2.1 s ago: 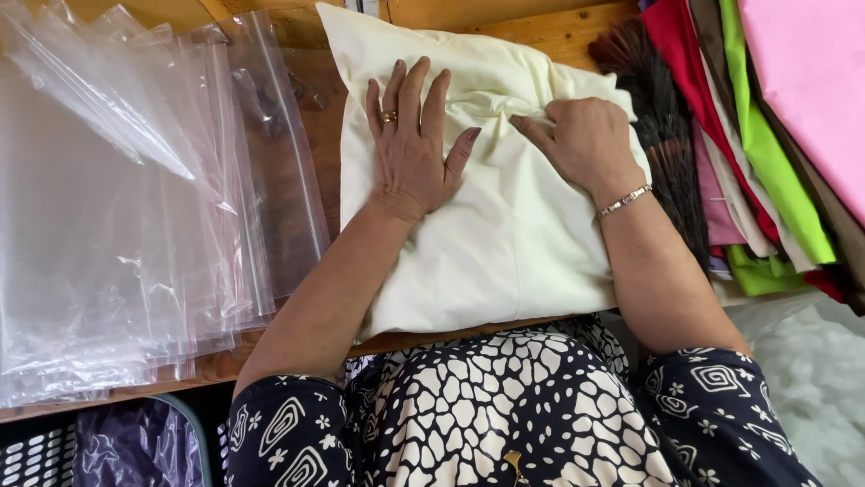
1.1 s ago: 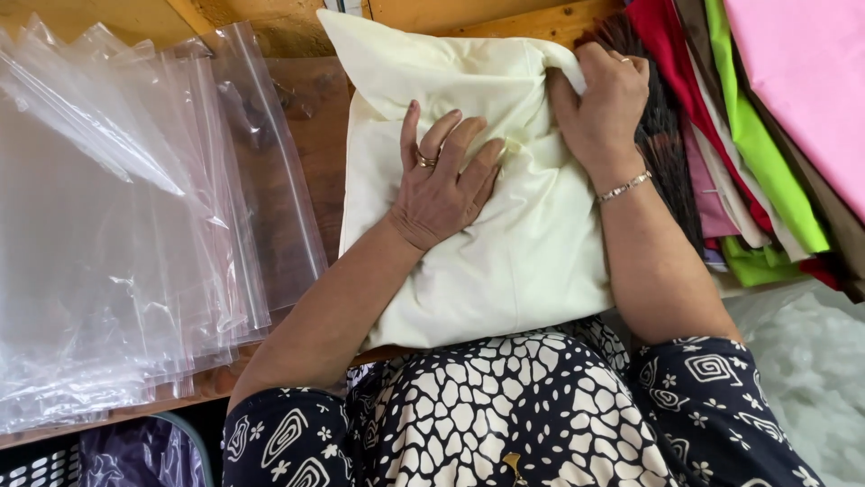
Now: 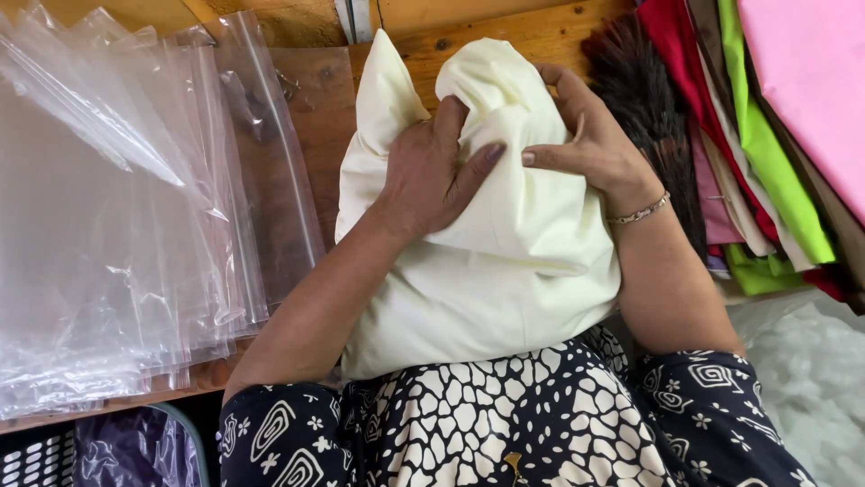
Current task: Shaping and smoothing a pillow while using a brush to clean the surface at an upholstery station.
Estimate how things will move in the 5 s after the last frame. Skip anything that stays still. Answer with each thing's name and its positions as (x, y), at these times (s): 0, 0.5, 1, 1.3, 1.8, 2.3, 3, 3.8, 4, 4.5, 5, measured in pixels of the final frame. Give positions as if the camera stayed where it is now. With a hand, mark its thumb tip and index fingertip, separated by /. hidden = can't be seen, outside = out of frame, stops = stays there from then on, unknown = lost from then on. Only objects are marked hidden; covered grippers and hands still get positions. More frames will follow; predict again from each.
cream square pillow: (480, 223) (483, 226) (480, 229) (483, 212) (477, 217) (483, 215) (481, 200) (483, 205) (479, 196) stops
left hand: (496, 146)/(461, 119) (462, 163)/(452, 133) (471, 164)/(466, 125) (479, 128)/(435, 93) (503, 160)/(484, 108) (522, 173)/(513, 129) (522, 176)/(514, 116) (433, 138)/(433, 119) (458, 129)/(425, 85) (472, 147)/(451, 102) (462, 133)/(424, 73)
right hand: (529, 149)/(531, 74) (555, 125)/(554, 61) (565, 113)/(571, 91) (556, 101)/(568, 78) (524, 129)/(518, 96) (538, 100)/(550, 88) (583, 57)/(646, 15) (505, 112)/(523, 101) (547, 87)/(558, 95) (502, 125)/(509, 113) (536, 85)/(558, 81)

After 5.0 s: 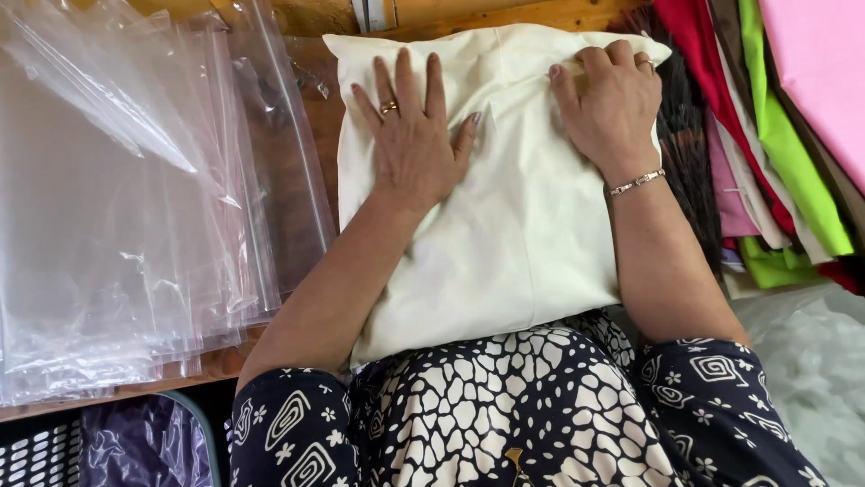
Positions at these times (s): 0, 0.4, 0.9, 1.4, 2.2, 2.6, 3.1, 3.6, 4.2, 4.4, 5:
dark feather duster: (683, 135) (683, 135) (683, 135) (683, 135) (678, 125) (578, 163) (642, 106) (638, 96) (687, 173) (559, 250) (572, 250)
left hand: (478, 121)/(440, 60) (493, 135)/(475, 114) (502, 127)/(487, 63) (494, 137)/(489, 88) (528, 159)/(504, 100) (557, 223)/(556, 155) (566, 262)/(574, 198) (558, 240)/(542, 152) (543, 243)/(522, 147) (540, 236)/(515, 142) (538, 228)/(513, 136)
right hand: (551, 74)/(573, 71) (534, 85)/(567, 99) (563, 66)/(579, 57) (512, 113)/(529, 65) (688, 179)/(696, 168) (639, 222)/(641, 178) (651, 176)/(643, 134) (673, 127)/(662, 93) (700, 214)/(705, 182) (619, 283)/(602, 245) (637, 301)/(622, 266)

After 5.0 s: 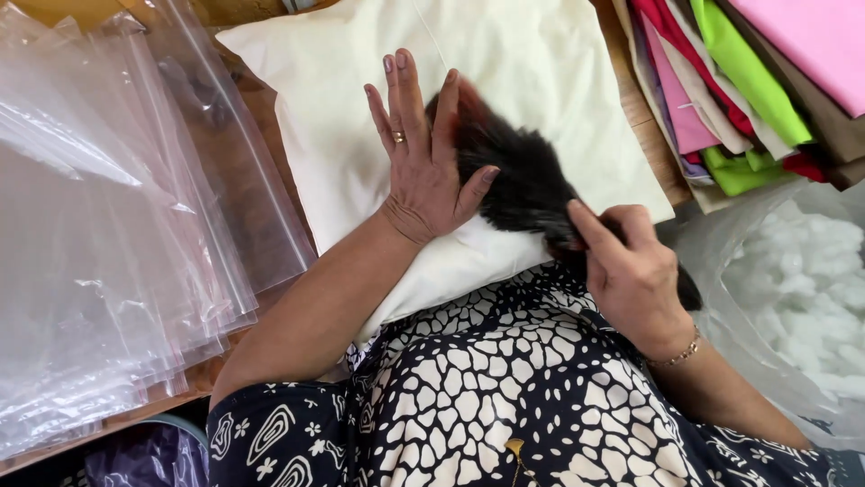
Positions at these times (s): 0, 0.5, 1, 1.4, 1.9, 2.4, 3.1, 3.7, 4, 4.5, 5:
cream square pillow: (453, 146) (447, 149) (432, 149) (441, 183) (467, 158) (463, 151) (460, 142) (462, 155) (463, 151) stops
dark feather duster: (530, 183) (607, 127) (492, 241) (586, 198) (659, 125) (584, 82) (553, 13) (436, 78) (473, 21) (533, 56) (536, 124)
left hand: (494, 169)/(449, 78) (518, 165)/(461, 88) (459, 174)/(429, 113) (448, 151)/(485, 134) (505, 135)/(492, 67) (492, 165)/(469, 103) (484, 159)/(449, 89) (487, 197)/(426, 109) (481, 193)/(429, 106) (489, 176)/(451, 100) (447, 143)/(408, 120)
right hand: (609, 229)/(587, 195) (612, 189)/(642, 149) (546, 274)/(533, 251) (630, 251)/(638, 220) (689, 195)/(724, 143) (636, 124)/(615, 96) (604, 52)/(583, 35) (519, 102)/(490, 87) (538, 46)/(517, 34) (597, 91)/(576, 67) (582, 195)/(593, 134)

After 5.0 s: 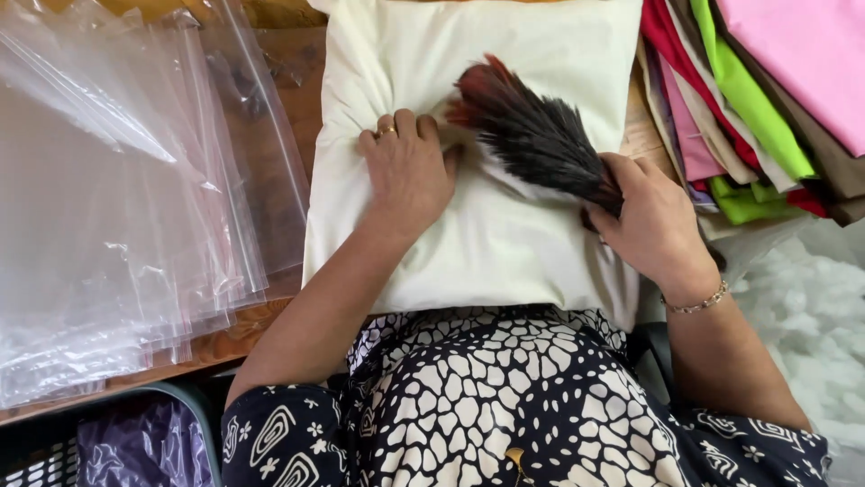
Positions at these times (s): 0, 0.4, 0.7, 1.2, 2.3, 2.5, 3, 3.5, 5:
cream square pillow: (473, 160) (494, 204) (491, 193) (485, 191) (453, 161) (461, 175) (447, 166) (471, 199) (479, 199)
dark feather duster: (547, 142) (611, 129) (543, 139) (559, 139) (522, 169) (606, 137) (581, 84) (679, 128) (589, 59)
left hand: (462, 154)/(428, 130) (470, 168)/(457, 161) (483, 143)/(463, 90) (468, 128)/(419, 77) (464, 17)/(449, 27) (503, 65)/outside (460, 173)/(469, 144) (502, 159)/(478, 96) (493, 164)/(487, 129)
right hand: (587, 212)/(601, 156) (668, 180)/(678, 144) (613, 184)/(583, 155) (634, 176)/(612, 141) (543, 268)/(543, 256) (605, 227)/(617, 230) (600, 151)/(599, 122) (686, 175)/(716, 126) (641, 116)/(614, 87)

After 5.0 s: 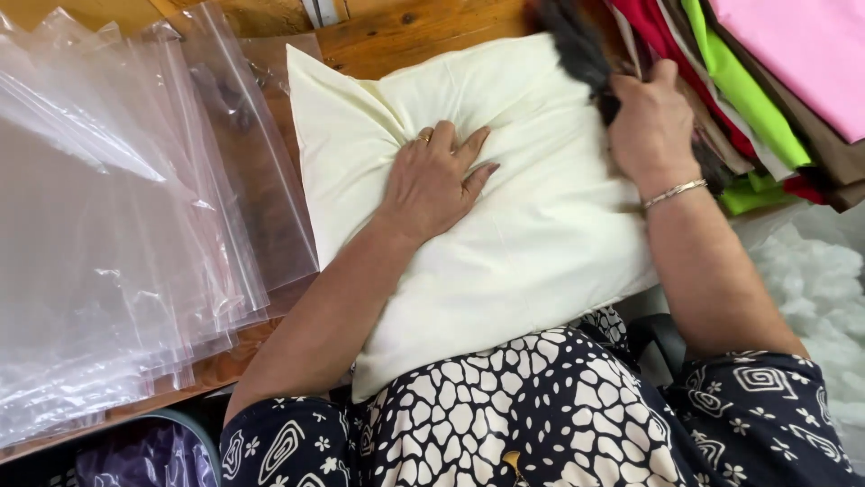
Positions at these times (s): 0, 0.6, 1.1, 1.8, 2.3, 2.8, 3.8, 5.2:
cream square pillow: (480, 203) (474, 190) (463, 191) (499, 206) (592, 105) (474, 161) (503, 192) (475, 156)
dark feather duster: (584, 57) (623, 64) (596, 55) (607, 66) (614, 104) (621, 136) (609, 90) (436, 122)
left hand: (493, 167)/(485, 131) (476, 147)/(438, 89) (473, 143)/(437, 91) (434, 162)/(422, 140) (444, 167)/(484, 163) (525, 181)/(485, 111) (478, 147)/(415, 80) (505, 196)/(494, 146)
right hand: (638, 111)/(608, 83) (662, 120)/(634, 96) (643, 116)/(618, 86) (579, 162)/(592, 150) (654, 101)/(656, 73) (651, 155)/(642, 152) (638, 152)/(676, 110) (539, 145)/(507, 118)

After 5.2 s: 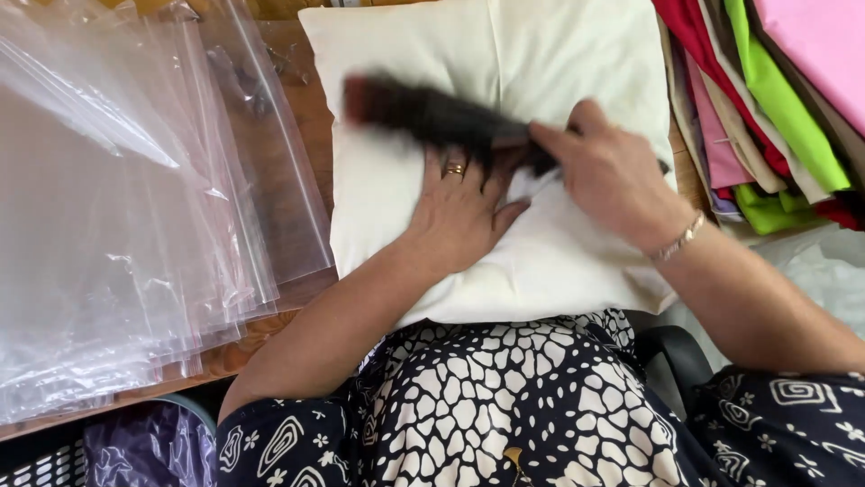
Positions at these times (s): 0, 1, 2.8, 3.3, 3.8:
dark feather duster: (459, 122) (589, 77) (592, 39) (671, 76) (621, 44)
left hand: (526, 202)/(518, 150) (524, 201)/(517, 140) (511, 195)/(480, 171) (496, 160)/(468, 95) (483, 167)/(462, 108)
right hand: (565, 152)/(533, 121) (670, 159)/(650, 120) (593, 80)/(602, 20) (705, 133)/(701, 95) (679, 102)/(659, 67)

